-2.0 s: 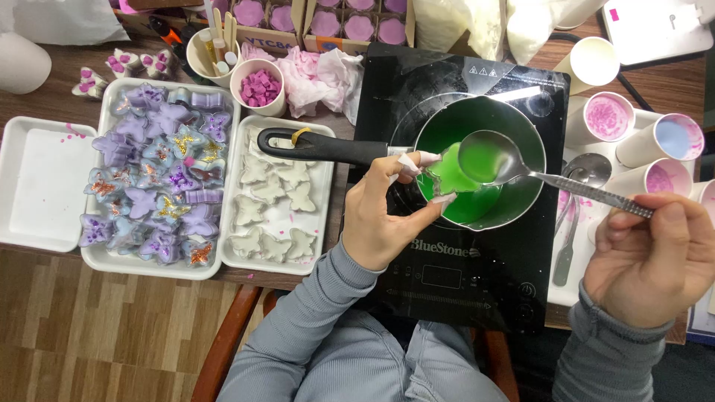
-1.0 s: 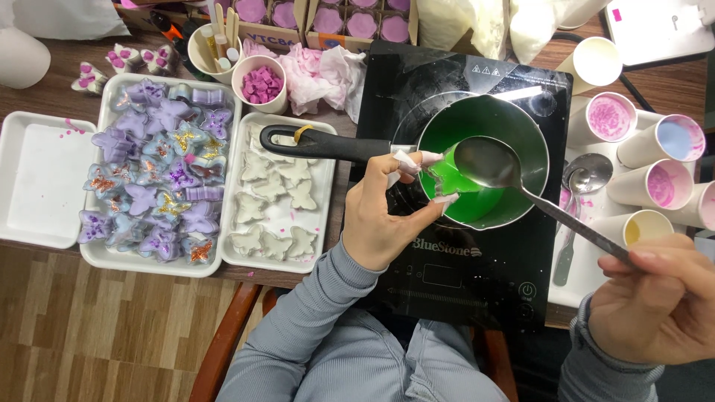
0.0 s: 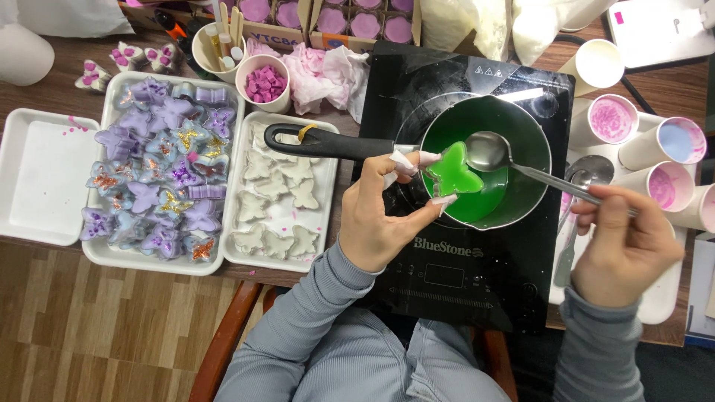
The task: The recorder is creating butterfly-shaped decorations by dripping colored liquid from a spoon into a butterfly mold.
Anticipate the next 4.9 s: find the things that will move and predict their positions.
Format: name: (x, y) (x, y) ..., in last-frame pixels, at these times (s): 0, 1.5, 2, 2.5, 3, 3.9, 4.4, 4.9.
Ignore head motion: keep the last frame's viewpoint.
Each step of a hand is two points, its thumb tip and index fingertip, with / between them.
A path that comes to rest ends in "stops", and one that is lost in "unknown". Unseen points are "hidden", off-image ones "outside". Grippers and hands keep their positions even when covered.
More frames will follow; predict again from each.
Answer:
metal spoon: (531, 173) (556, 166) (531, 185) (532, 188) (556, 170) (515, 178) (499, 178) (482, 176)
butterfly-shaped metal mold: (454, 171) (451, 176) (447, 178) (448, 179) (455, 176) (452, 178) (448, 183) (433, 188)
left hand: (447, 197)/(405, 162) (444, 202)/(404, 168) (447, 203)/(406, 169) (448, 202)/(405, 168) (448, 201)/(407, 168) (445, 205)/(403, 173) (441, 210)/(396, 176) (427, 216)/(383, 187)
right hand: (609, 196)/(591, 196) (684, 204)/(654, 208) (661, 221)/(630, 229) (665, 231)/(639, 236) (688, 212)/(659, 218) (561, 191)/(559, 187) (538, 201)/(551, 197) (461, 226)/(508, 181)

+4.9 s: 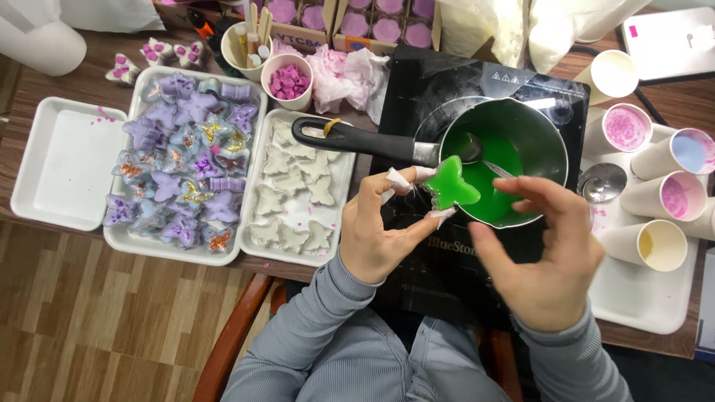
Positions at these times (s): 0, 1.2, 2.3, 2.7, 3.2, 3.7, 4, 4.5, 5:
butterfly-shaped metal mold: (450, 184) (381, 197) (313, 204) (311, 205) (309, 205) (301, 205) (294, 203) stops
butterfly-shaped metal mold: (320, 191) (320, 191) (320, 191) (320, 191) (310, 197) (281, 193) (264, 192) (258, 192) (253, 193)
left hand: (443, 212)/(401, 181) (378, 218)/(331, 209) (275, 221)/(245, 199) (297, 216)/(278, 171) (302, 214)/(275, 166) (274, 215)/(235, 173) (257, 214)/(210, 180) (249, 212)/(202, 181) (244, 211)/(198, 181)
right hand: (476, 222)/(525, 178) (367, 212)/(390, 152) (302, 218)/(310, 166) (302, 220)/(308, 168) (301, 218)/(305, 167) (290, 219)/(295, 168) (286, 217)/(285, 168) (285, 214)/(280, 165) (287, 214)/(275, 170)

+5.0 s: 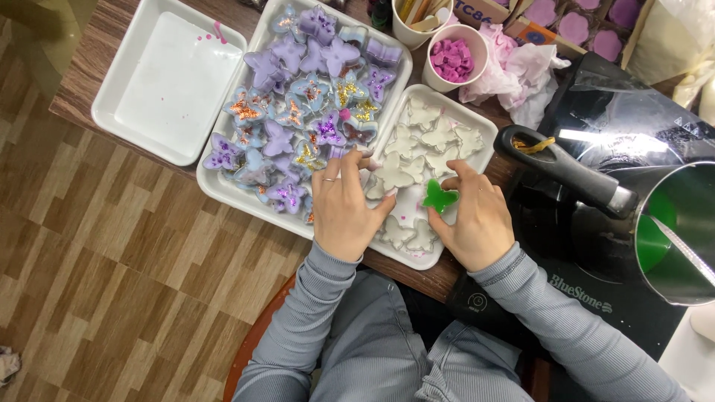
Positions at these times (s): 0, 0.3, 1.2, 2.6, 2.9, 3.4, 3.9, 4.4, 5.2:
metal spoon: (674, 238) (674, 238) (674, 238) (674, 238) (674, 238) (674, 238) (688, 239) outside (648, 254)
butterfly-shaped metal mold: (439, 197) (438, 198) (438, 196) (510, 217) stops
butterfly-shaped metal mold: (393, 173) (394, 174) (404, 175) (539, 278) (562, 298) (563, 289) (561, 278) (560, 269) (563, 257)
left hand: (392, 194)/(364, 150) (393, 194)/(366, 150) (405, 197)/(383, 154) (559, 309)/(599, 250) (605, 329)/(649, 280) (609, 324)/(632, 286) (612, 316)/(630, 274) (611, 306)/(626, 264) (618, 299)/(638, 246)
right hand: (433, 209)/(450, 162) (432, 211)/(450, 163) (429, 209)/(452, 161) (630, 329)/(635, 301) (668, 345)/(670, 316) outside outside outside outside

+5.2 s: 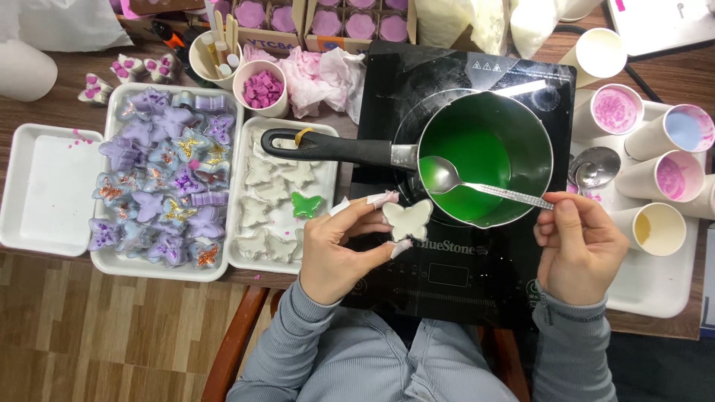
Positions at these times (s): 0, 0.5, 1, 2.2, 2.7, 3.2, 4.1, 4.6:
metal spoon: (487, 189) (527, 169) (538, 171) (538, 183) (570, 158) (515, 168) (500, 178) (559, 150)
butterfly-shaped metal mold: (408, 220) (423, 197) (442, 184) (444, 184) (450, 183) (445, 181) (433, 178) (446, 177)
left hand: (400, 244)/(391, 194) (417, 221)/(400, 172) (437, 210)/(422, 158) (434, 211)/(424, 158) (437, 215)/(428, 159) (432, 213)/(421, 159) (424, 210)/(406, 163) (436, 207)/(424, 157)
right hand: (566, 200)/(554, 196) (630, 193)/(612, 198) (675, 212)/(653, 209) (673, 220)/(647, 220) (691, 217)/(664, 210) (590, 179)/(579, 181) (590, 187)/(575, 190) (688, 193)/(663, 191)

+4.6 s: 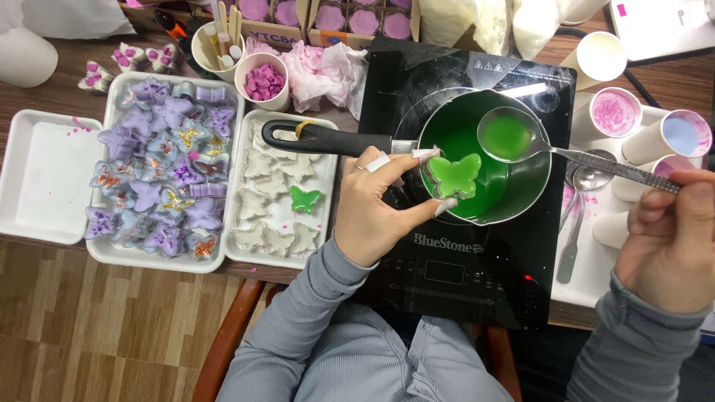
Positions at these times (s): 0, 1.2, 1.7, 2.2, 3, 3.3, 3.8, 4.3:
metal spoon: (567, 154) (549, 173) (549, 156) (512, 169) (500, 163) stops
butterfly-shaped metal mold: (454, 176) (455, 178) (457, 178) (453, 181) (418, 198) (398, 207) (350, 221) (302, 233)
left hand: (442, 206)/(432, 155) (446, 206)/(438, 153) (442, 209)/(435, 154) (437, 213)/(432, 157) (412, 232)/(397, 175) (393, 237)/(376, 183) (344, 246)/(328, 200) (300, 259)/(285, 214)
right hand: (695, 202)/(669, 199) (687, 204)/(665, 209) (657, 181)/(641, 178) (573, 180)/(564, 177) (499, 213)/(526, 191) (426, 233)/(445, 186) (367, 241)/(373, 185) (317, 250)/(310, 196)

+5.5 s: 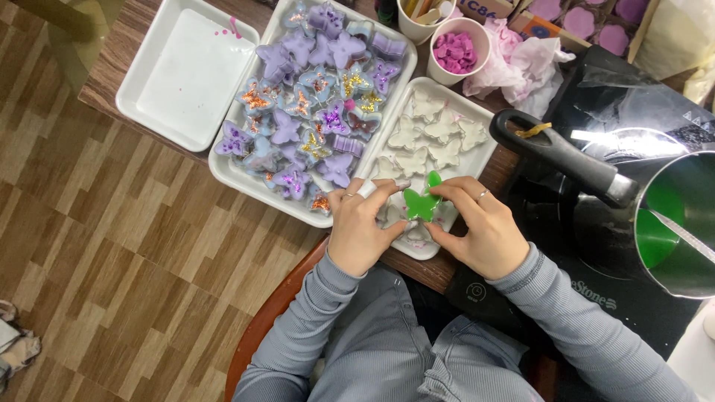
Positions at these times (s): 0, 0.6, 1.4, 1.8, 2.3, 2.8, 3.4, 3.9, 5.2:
butterfly-shaped metal mold: (420, 204) (410, 197) (412, 195) (413, 196) (416, 196) (413, 195) (403, 196) (400, 195) (407, 195)
left hand: (405, 224)/(399, 188) (385, 216)/(378, 189) (381, 200)/(379, 181) (389, 193)/(377, 165) (396, 195)/(373, 172) (384, 193)/(357, 170) (381, 194)/(352, 172) (383, 197)/(353, 173) (395, 207)/(372, 176)
right hand: (429, 226)/(435, 190) (421, 216)/(423, 183) (424, 215)/(422, 183) (426, 217)/(426, 184) (428, 215)/(430, 183) (425, 214)/(425, 182) (418, 216)/(414, 185) (414, 214)/(412, 182) (433, 218)/(439, 185)

